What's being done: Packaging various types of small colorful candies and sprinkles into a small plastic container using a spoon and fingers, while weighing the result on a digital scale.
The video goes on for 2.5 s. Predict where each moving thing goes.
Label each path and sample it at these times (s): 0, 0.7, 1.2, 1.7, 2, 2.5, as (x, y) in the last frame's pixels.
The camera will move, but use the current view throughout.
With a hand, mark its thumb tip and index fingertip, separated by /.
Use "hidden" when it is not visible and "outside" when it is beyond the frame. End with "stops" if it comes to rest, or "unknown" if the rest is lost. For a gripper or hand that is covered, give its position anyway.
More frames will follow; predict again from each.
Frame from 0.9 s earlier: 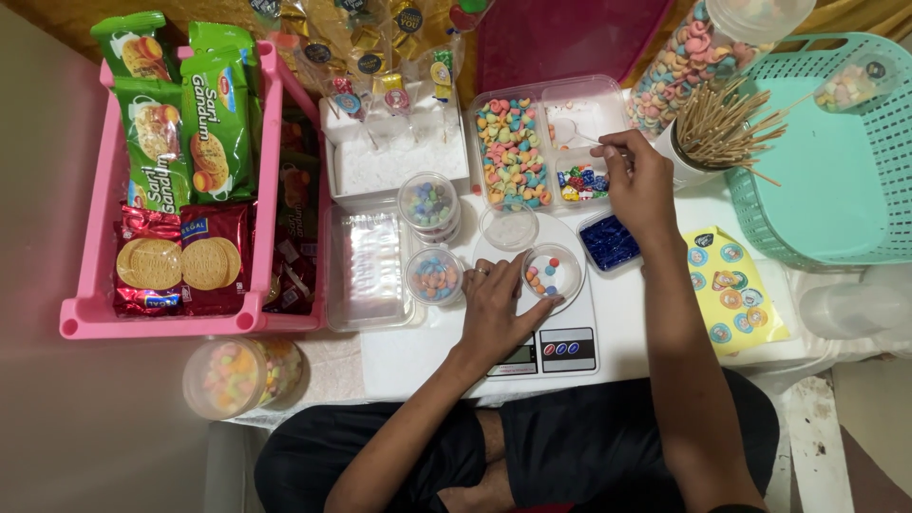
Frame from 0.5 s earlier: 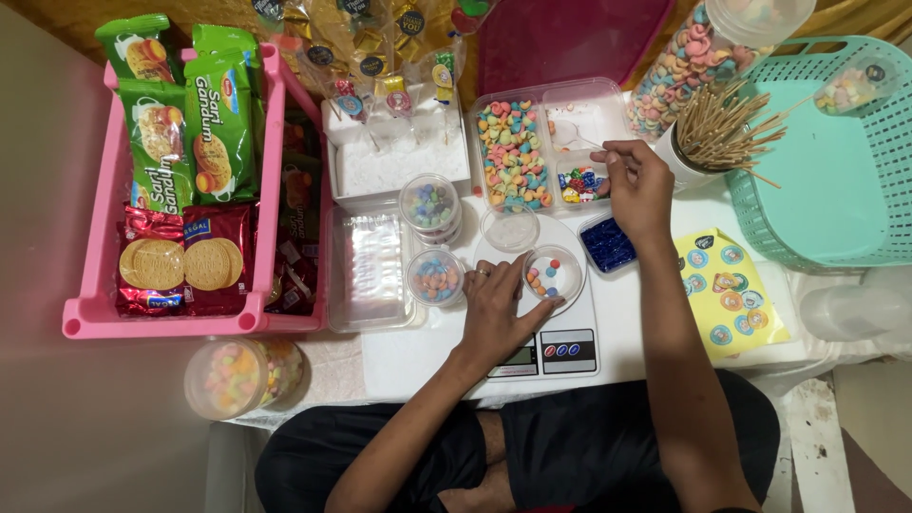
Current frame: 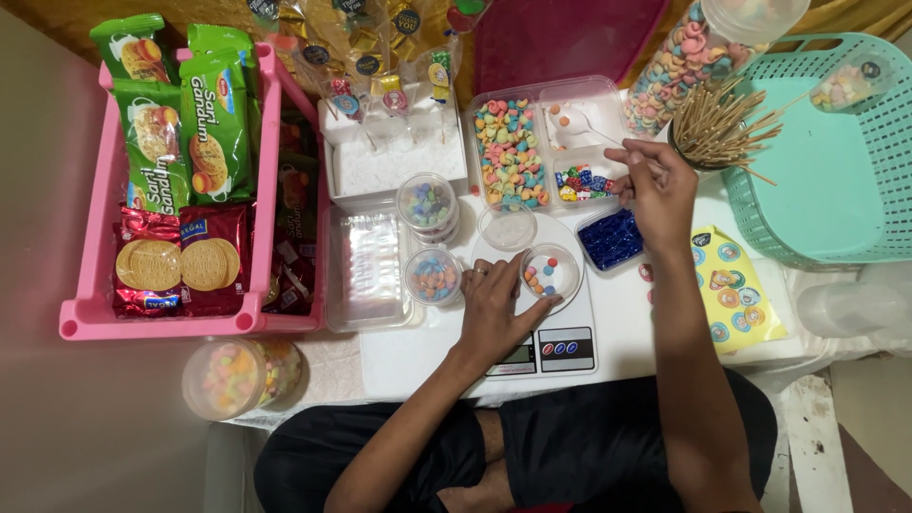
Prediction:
clear plastic spoon: (596, 133) (603, 264) (602, 264) (604, 263) (612, 239) (599, 132)
right hand: (637, 155)/(625, 145) (654, 277)/(634, 264) (641, 272)/(628, 260) (632, 270)/(625, 264) (642, 243)/(637, 231) (628, 137)/(628, 127)

